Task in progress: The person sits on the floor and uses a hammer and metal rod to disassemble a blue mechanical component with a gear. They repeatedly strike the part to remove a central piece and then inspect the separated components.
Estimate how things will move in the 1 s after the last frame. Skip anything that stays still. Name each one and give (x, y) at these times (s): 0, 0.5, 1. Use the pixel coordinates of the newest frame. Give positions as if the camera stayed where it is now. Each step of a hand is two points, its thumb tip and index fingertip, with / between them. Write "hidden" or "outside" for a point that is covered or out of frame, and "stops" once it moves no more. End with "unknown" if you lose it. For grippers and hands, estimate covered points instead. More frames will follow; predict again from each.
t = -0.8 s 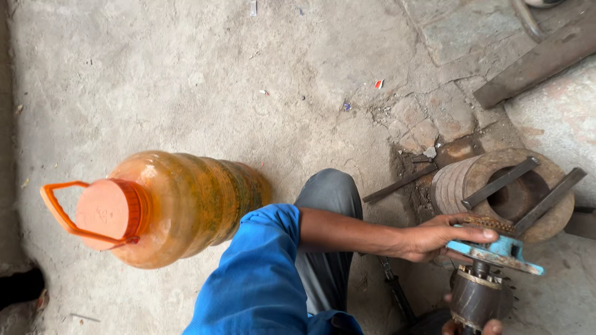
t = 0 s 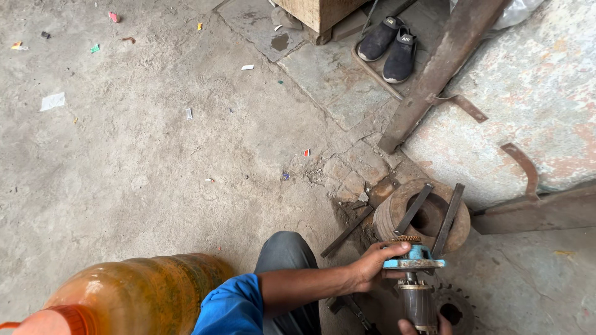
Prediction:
right hand: (418, 315)/(412, 297) (436, 320)/(402, 309) (407, 321)/(430, 306)

